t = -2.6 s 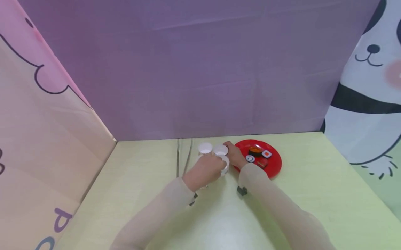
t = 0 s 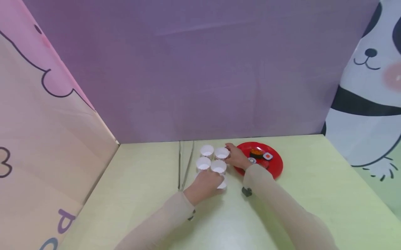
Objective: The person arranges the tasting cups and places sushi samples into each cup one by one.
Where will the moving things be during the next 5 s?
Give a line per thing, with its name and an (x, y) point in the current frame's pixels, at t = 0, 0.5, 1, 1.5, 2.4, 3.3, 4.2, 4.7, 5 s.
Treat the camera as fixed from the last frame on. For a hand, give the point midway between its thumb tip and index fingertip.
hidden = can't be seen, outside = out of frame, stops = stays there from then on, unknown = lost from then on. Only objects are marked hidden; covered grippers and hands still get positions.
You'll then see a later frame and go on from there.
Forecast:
metal tongs: (184, 165) (184, 165) (184, 165) (184, 165) (184, 165) (184, 165) (187, 153) (184, 151) (182, 151)
left hand: (222, 186) (215, 174) (201, 167) (193, 166) (186, 168) (184, 172) (187, 174) (180, 172) (176, 172)
right hand: (225, 152) (235, 145) (254, 143) (274, 145) (283, 155) stops

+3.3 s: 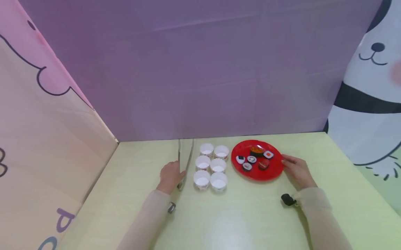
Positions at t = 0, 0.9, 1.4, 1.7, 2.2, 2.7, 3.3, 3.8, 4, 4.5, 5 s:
metal tongs: (184, 163) (185, 159) (183, 156) (180, 156) (180, 154) (180, 147) (201, 149) (215, 156) (218, 156) (220, 156) (222, 156)
left hand: (183, 171) (186, 173) (180, 171) (175, 171) (170, 170) (170, 159) (188, 159) (200, 161) (203, 162) (208, 163) (212, 164)

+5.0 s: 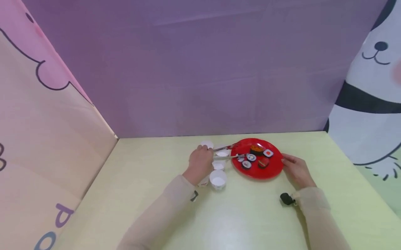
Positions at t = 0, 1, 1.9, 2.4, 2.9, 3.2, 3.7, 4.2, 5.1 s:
metal tongs: (223, 153) (226, 153) (224, 153) (224, 153) (223, 153) (223, 153) (222, 153) (222, 152) (214, 151)
white rice ball sushi with black seaweed patch: (241, 158) (241, 158) (241, 158) (241, 158) (241, 158) (241, 157) (241, 157) (240, 154) (234, 150)
left hand: (212, 162) (214, 160) (213, 162) (212, 161) (212, 161) (211, 162) (211, 162) (211, 161) (204, 157)

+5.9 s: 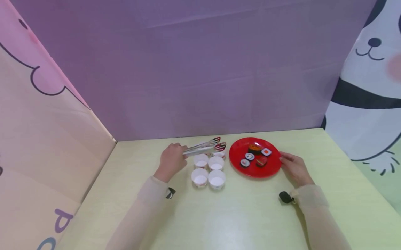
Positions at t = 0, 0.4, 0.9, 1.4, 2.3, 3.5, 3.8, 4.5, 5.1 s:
metal tongs: (199, 149) (200, 151) (200, 151) (201, 150) (202, 150) (202, 150) (202, 150) (204, 149) (216, 154)
left hand: (187, 156) (188, 157) (188, 158) (189, 158) (189, 158) (189, 159) (189, 158) (192, 156) (206, 160)

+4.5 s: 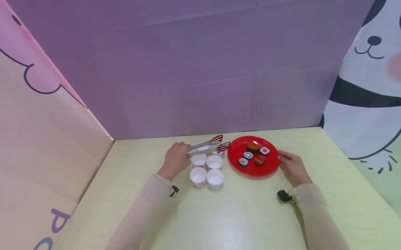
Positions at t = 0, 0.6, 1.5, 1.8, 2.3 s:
metal tongs: (202, 148) (214, 152) (224, 161) stops
left hand: (191, 154) (204, 159) (213, 166) stops

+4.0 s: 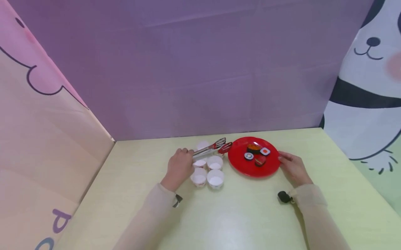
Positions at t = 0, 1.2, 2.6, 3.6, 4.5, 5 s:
metal tongs: (206, 151) (189, 149) (189, 150) (188, 150) (207, 156) (214, 153)
round maki roll with pinkish filling: (223, 145) (205, 142) (204, 145) stops
left hand: (193, 160) (179, 159) (178, 160) (179, 159) (197, 161) (203, 159)

